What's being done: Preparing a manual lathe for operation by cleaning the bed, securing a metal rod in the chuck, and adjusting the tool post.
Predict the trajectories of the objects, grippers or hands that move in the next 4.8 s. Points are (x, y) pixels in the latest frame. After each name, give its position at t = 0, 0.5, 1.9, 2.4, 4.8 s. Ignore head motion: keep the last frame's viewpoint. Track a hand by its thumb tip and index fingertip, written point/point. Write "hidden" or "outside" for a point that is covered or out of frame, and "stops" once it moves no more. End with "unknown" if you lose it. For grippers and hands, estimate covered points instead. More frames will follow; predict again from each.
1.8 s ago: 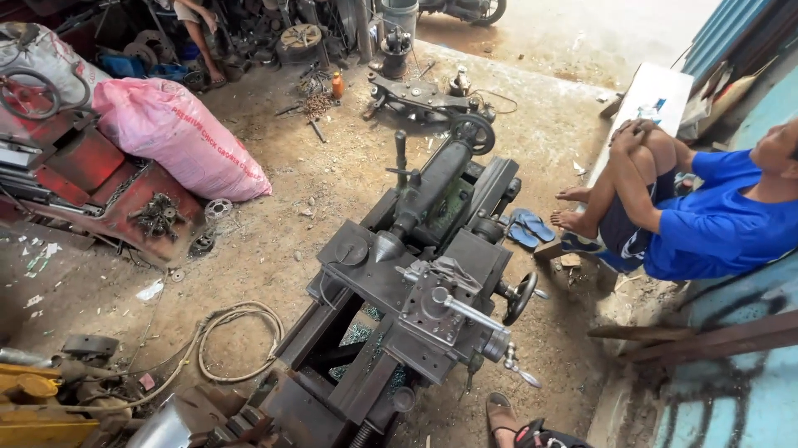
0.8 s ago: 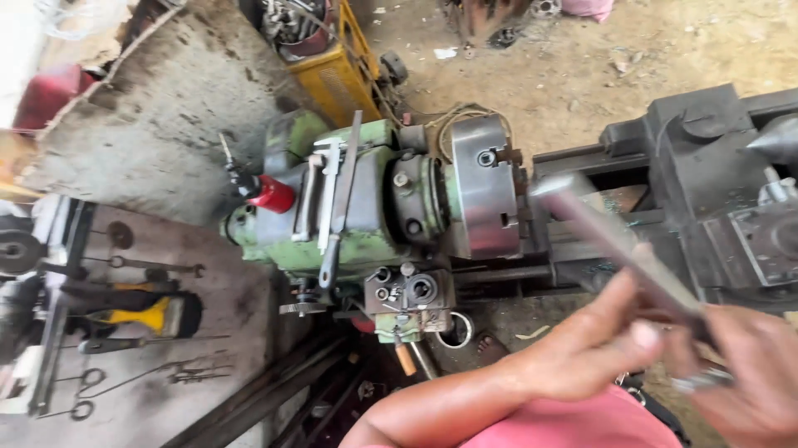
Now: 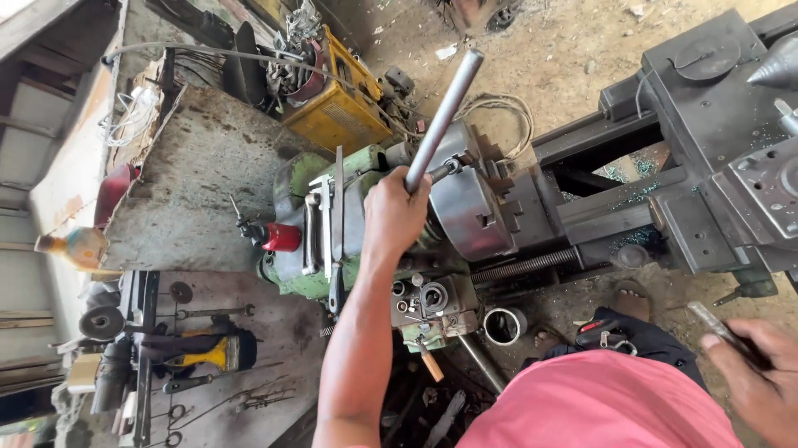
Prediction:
T-handle steel chuck key: (421, 159) (442, 147) (385, 129) (410, 112) hidden
short metal rod: (723, 331) (593, 190) (528, 168) (532, 173) (535, 165)
left hand: (426, 176)/(421, 185) (455, 144)/(443, 144) (427, 91)/(417, 90) (446, 70)/(409, 107) unknown
right hand: (703, 334)/(710, 329) (591, 190)/(595, 184) (532, 164)/(532, 158) stops

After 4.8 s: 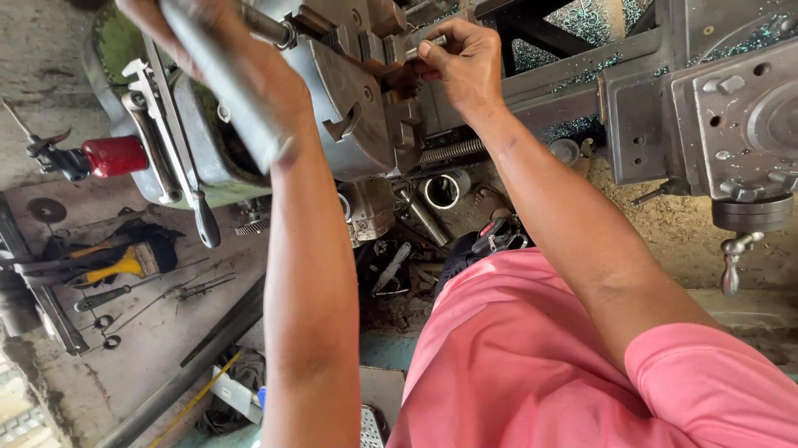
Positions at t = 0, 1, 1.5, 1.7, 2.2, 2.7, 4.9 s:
short metal rod: (424, 50) (439, 39) stops
right hand: (419, 44)/(421, 44) (471, 108)/(475, 86) (527, 178)/(523, 169) (525, 175)/(521, 165) (490, 143)/(487, 132) (493, 150)/(490, 139) (491, 85)/(506, 54)

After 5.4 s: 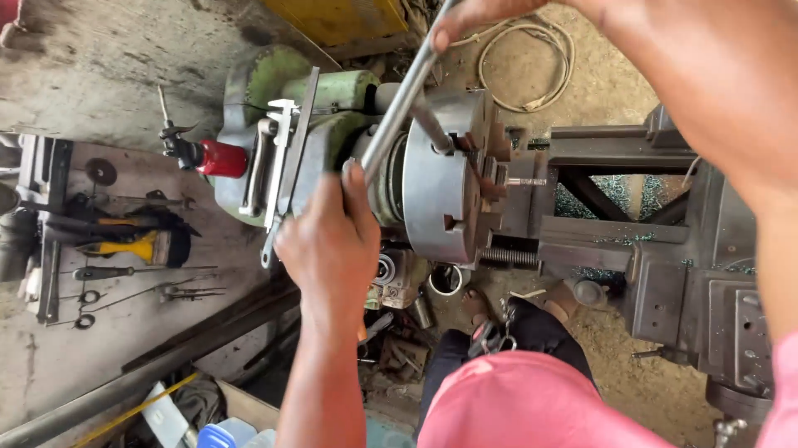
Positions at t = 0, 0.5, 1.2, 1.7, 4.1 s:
T-handle steel chuck key: (409, 90) (412, 51) (430, 219) (401, 226) (430, 185)
left hand: (354, 162)/(350, 187) (322, 69)/(300, 107) (302, 117)/(275, 107) (238, 75)/(253, 73) (254, 20)/(255, 3)

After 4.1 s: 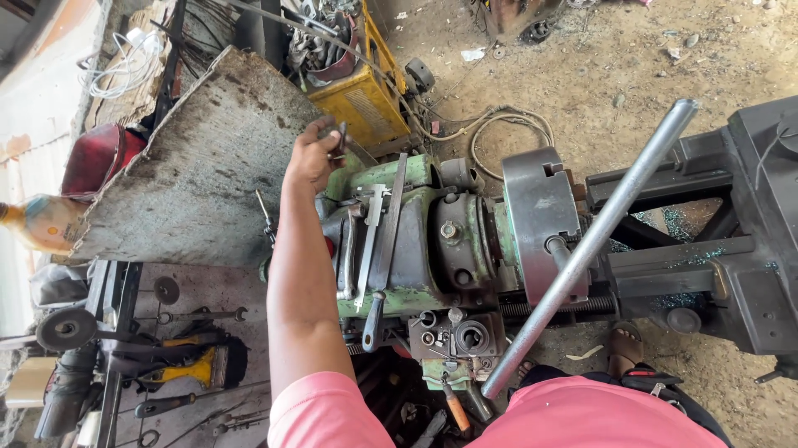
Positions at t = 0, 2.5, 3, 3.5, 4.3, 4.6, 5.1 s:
T-handle steel chuck key: (583, 255) (583, 255) (583, 255) (583, 255) (583, 255) (596, 205) (556, 212)
small flat dark metal piece: (342, 134) hidden hidden hidden (729, 396) (699, 243) (640, 203)

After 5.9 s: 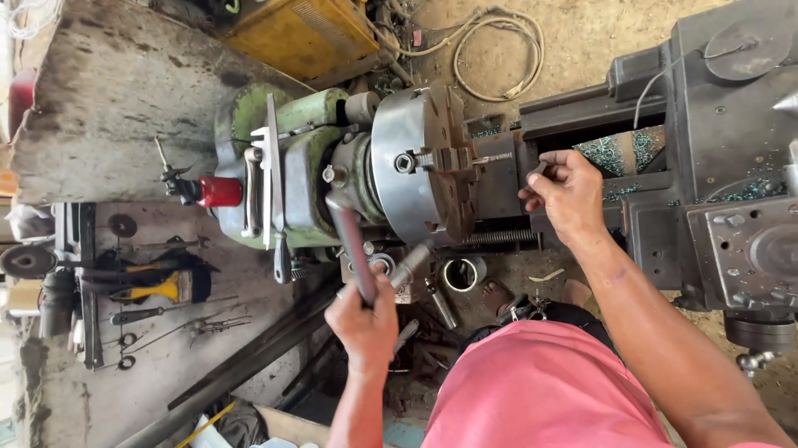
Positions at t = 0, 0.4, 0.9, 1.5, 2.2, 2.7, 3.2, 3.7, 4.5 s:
T-handle steel chuck key: (362, 268) (357, 204) (359, 145) (334, 118) (343, 106) (343, 106) (343, 123) (357, 114) (326, 120)
round lathe chuck: (421, 165) (421, 165) (421, 165) (421, 165) (409, 152) (444, 136) (519, 166) stops
small flat dark metal piece: (537, 172) (537, 184) (493, 161) (474, 161) (477, 160) (489, 173) (501, 185) hidden hidden
left hand: (384, 275)/(384, 282) (358, 207)/(361, 210) (391, 139)/(374, 137) (394, 94)/(345, 101) (441, 211)/(444, 200) (474, 165)/(453, 112) (311, 169)/(339, 139) (428, 61)/(402, 56) (257, 160)/(280, 142)
right hand: (533, 176)/(542, 163) (541, 197)/(540, 178) (492, 166)/(490, 145) (475, 164)/(471, 153) (477, 167)/(476, 157) (502, 188)/(494, 190) (497, 192)/(498, 177) (468, 174)/(468, 154) (466, 165)/(467, 165)

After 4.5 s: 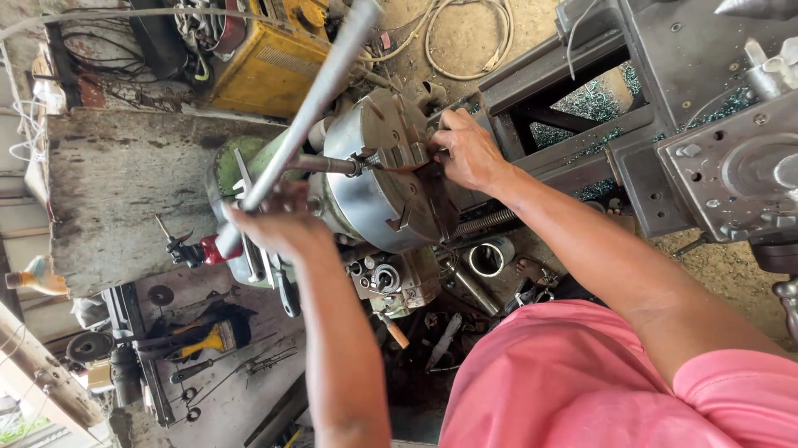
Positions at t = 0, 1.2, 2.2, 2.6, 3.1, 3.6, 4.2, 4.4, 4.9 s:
T-handle steel chuck key: (284, 156) (316, 143) (287, 174) (296, 168) (294, 148) (349, 215) (402, 300) (308, 214) (277, 98)
small flat dark metal piece: hidden hidden hidden (470, 129) (534, 206) (529, 219) (549, 228) (539, 236) (588, 242)
left hand: (222, 213)/(243, 189) (401, 122)/(377, 98) (324, 191)/(313, 183) (235, 200)/(281, 190) (330, 134)/(294, 145) (355, 225)/(341, 233) (406, 307)/(387, 288) (313, 230)/(309, 221) (307, 95)/(292, 114)
right hand: (435, 157)/(436, 158) (463, 160)/(445, 160) (443, 162)/(443, 157) (463, 146)/(462, 138) (542, 191)/(529, 202) (536, 240)/(515, 209) (550, 242)/(546, 224) (545, 248)/(541, 237) (601, 253)/(601, 237)

